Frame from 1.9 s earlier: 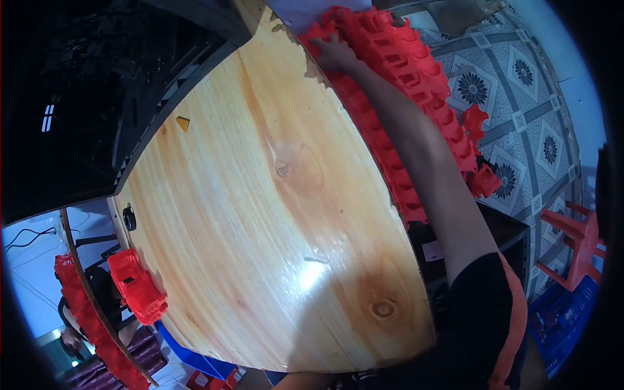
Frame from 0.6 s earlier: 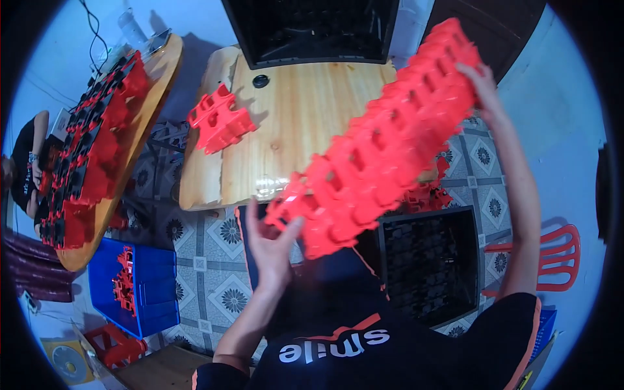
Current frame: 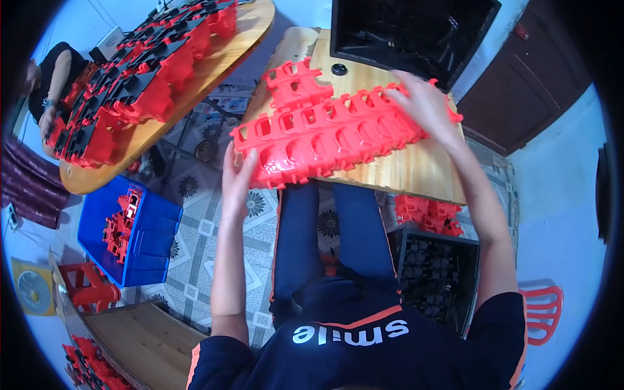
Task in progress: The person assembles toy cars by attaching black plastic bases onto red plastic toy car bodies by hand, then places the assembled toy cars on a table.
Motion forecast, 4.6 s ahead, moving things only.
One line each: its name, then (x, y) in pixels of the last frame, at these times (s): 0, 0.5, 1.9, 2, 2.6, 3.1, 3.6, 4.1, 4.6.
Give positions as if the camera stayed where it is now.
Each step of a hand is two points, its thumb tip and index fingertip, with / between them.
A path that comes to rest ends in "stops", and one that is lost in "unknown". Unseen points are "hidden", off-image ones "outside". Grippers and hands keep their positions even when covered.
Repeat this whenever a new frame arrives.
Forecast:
long stack of red toy car bodies: (341, 135) (340, 132) (359, 105) stops
red toy car body: (292, 76) (298, 43) (331, 159) (334, 158) (290, 188) (303, 196) (338, 180) (333, 193) (322, 200)
red toy car body: (301, 94) (303, 60) (407, 154) stops
black plastic car base: hidden hidden hidden hidden (462, 126) (440, 166) (449, 188) (355, 177) (340, 195)
left hand: (252, 153)/(234, 142) (296, 170)/(267, 143) (324, 163)/(301, 142) (323, 162)/(306, 143) (266, 199)/(282, 167) (271, 202)/(288, 180) (325, 190)/(312, 159) (347, 201)/(300, 159) (333, 192)/(294, 163)
right hand: (385, 96)/(391, 74) (303, 59)/(308, 42) (423, 90)/(428, 84) (427, 67)/(431, 59) (476, 122)/(464, 125) (461, 160)/(464, 156) (457, 182)/(455, 175) (363, 199)/(381, 190) (347, 182)/(360, 170)

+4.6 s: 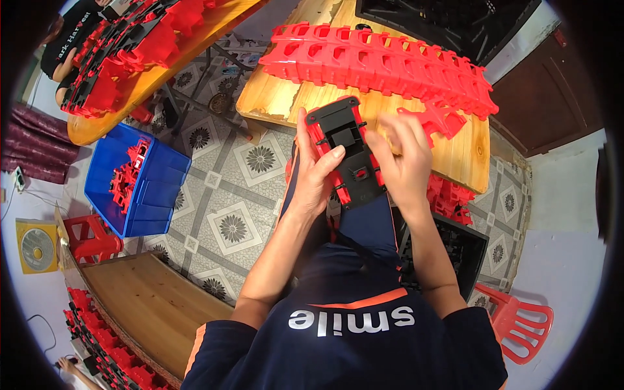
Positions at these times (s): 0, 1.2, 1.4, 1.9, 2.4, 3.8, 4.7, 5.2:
red toy car body: (330, 156) hidden hidden outside hidden hidden hidden hidden
red toy car body: (437, 121) (437, 121) (437, 121) (437, 121) (437, 121) (370, 135) (344, 152) (354, 149)
black plastic car base: (349, 152) outside hidden outside hidden hidden hidden hidden
black plastic car base: hidden hidden hidden hidden hidden hidden (441, 136) (430, 131)
left hand: (341, 146)/(305, 113) (118, 380)/outside unknown
right hand: (358, 139)/(375, 128) (222, 179)/(209, 169) (236, 184)/(229, 182) (234, 181)/(228, 179) (245, 181)/(239, 181) (389, 9)/(392, 6) (435, 165)/(444, 148) (440, 148)/(442, 137)

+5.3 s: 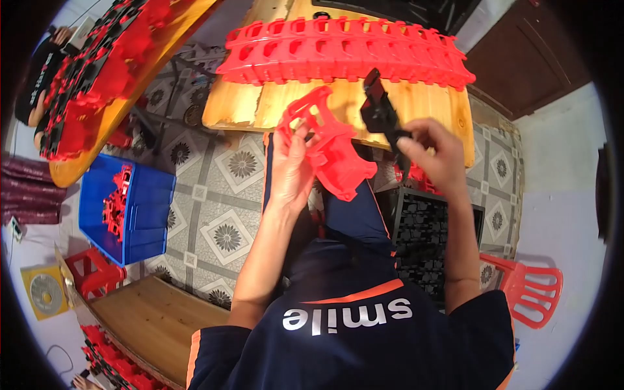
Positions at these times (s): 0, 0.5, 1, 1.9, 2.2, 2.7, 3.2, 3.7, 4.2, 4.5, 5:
red toy car body: (327, 143) (318, 158) (301, 159) (141, 245) (62, 307) (85, 332) hidden hidden hidden hidden hidden
black plastic car base: (384, 119) (333, 140) (313, 158) (133, 236) (54, 295) (81, 335) hidden hidden hidden hidden hidden
red toy car body: hidden hidden hidden hidden hidden hidden hidden hidden (419, 38) (347, 69) (320, 79)
left hand: (297, 135)/(295, 115) (292, 139)/(290, 110) (302, 137)/(268, 112) (156, 239)/(128, 246) (58, 291)/(67, 308) (77, 326)/(81, 318) (67, 226)/(65, 225) (454, 83)/(461, 61) (430, 42)/(384, 25) (340, 70)/(317, 58) (318, 87)/(279, 65)
right hand: (401, 144)/(407, 130) (348, 172)/(359, 154) (304, 123)/(303, 94) (198, 232)/(169, 189) (262, 206)/(251, 194) (286, 186)/(280, 177) (322, 182)/(316, 164) (457, 69)/(458, 68) (446, 64)/(443, 56) (435, 17)/(428, 11) outside

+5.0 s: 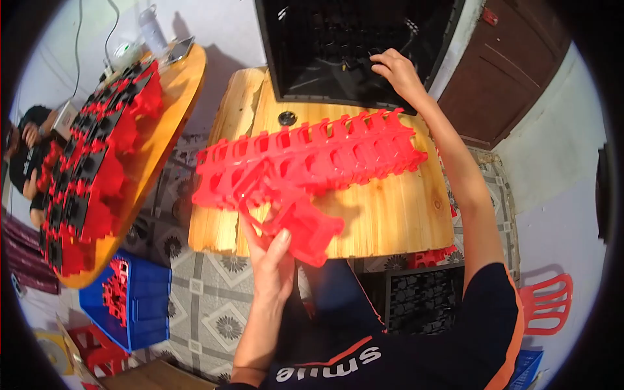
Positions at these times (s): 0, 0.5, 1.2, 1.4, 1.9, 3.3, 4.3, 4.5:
red toy car body: (290, 214) (276, 233) (273, 249) (267, 251) (278, 267) (92, 339) hidden hidden
black plastic car base: hidden (291, 220) (285, 235) (282, 241) (295, 257) (87, 336) hidden hidden
left hand: (288, 231)/(250, 198) (285, 245)/(242, 215) (287, 261)/(243, 214) (288, 259)/(238, 215) (291, 258)/(254, 220) (103, 338)/(86, 344) (73, 215)/(80, 211) (48, 279)/(51, 298)
right hand: (376, 66)/(375, 57) (308, 238)/(323, 227) (303, 255)/(316, 249) (300, 259)/(311, 253) (284, 235)/(287, 202) (208, 314)/(184, 268) (296, 289)/(289, 273) (345, 226)/(351, 215)

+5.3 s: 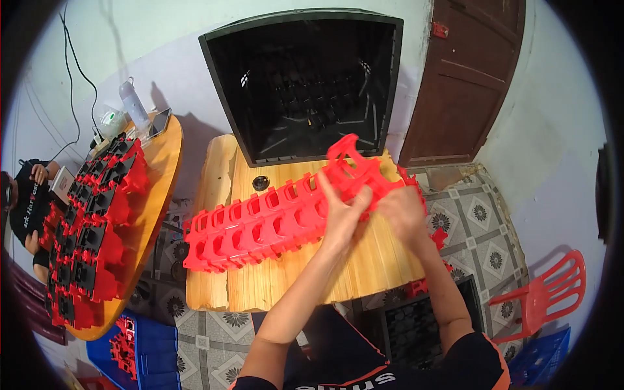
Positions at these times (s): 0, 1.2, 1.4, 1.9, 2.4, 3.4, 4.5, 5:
red toy car body: (357, 175) (281, 184) (276, 218) (276, 286) (289, 319) (279, 324) (230, 335) (134, 380)
black plastic car base: hidden hidden hidden hidden (380, 250) (293, 319) (235, 324) outside
left hand: (365, 186)/(326, 169) (284, 201)/(255, 196) (271, 235)/(256, 222) (250, 299)/(275, 277) (262, 317)/(275, 295) (288, 323)/(256, 293) (261, 342)/(195, 322) (207, 380)/(141, 384)
right hand: (386, 206)/(384, 206) (328, 146)/(313, 133) (345, 121)/(340, 114) (329, 143)/(321, 125) (382, 266)/(382, 248) (311, 325)/(323, 316) (279, 322)/(267, 291) (230, 380)/(200, 331)

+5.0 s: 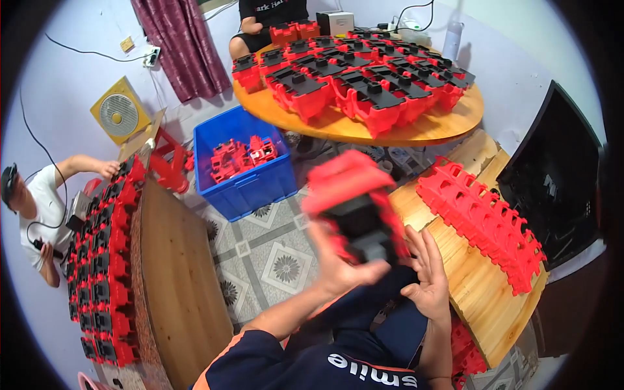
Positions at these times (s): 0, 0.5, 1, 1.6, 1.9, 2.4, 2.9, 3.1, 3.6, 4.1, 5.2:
red toy car body: (249, 78) (249, 78) (249, 78) (249, 78) (243, 73) (272, 58) (270, 61) (270, 61) (270, 61) (269, 62) (264, 60)
black plastic car base: (244, 63) (244, 63) (244, 63) (244, 63) (242, 65) (272, 54) (271, 60) (271, 60) (271, 60) (272, 60) (264, 60)
red toy car body: (351, 195) (221, 89) (232, 88) (226, 83) (219, 70) (249, 52) (247, 35) (247, 35) hidden hidden hidden
black plastic car base: (363, 230) (213, 77) (226, 75) (222, 76) (218, 66) (247, 49) (247, 34) (247, 34) hidden hidden hidden
assembled red and black toy car: (273, 60) (273, 60) (273, 60) (273, 60) (266, 61) (293, 50) (294, 55) (294, 55) (294, 55) (294, 55) (289, 59)
assembled red and black toy car: (298, 50) (298, 50) (298, 50) (298, 50) (298, 50) (298, 50) (298, 50) (317, 56) (316, 60) (316, 60) (325, 50)
assembled red and black toy car: (325, 44) (325, 44) (325, 44) (325, 44) (325, 44) (325, 44) (334, 36) (333, 38) (334, 41) (330, 44) (323, 25)
left hand: (381, 263)/(317, 201) (210, 69)/(218, 71) (220, 68)/(228, 79) (223, 74)/(214, 91) (230, 71)/(210, 85) (261, 51)/(239, 63) (298, 52)/(283, 34) (318, 65)/(316, 50) (274, 50)/(261, 45) (281, 59)/(262, 55) (293, 62)/(285, 47)
right hand: (402, 283)/(422, 231) (454, 255)/(454, 238) (368, 11)/(374, 10) (283, 67)/(286, 59) (275, 81)/(267, 67) (292, 55)/(291, 52) (336, 68)/(345, 50) (336, 72)/(340, 53) (346, 70)/(343, 53) (346, 65)/(338, 51) (321, 59)/(317, 44)

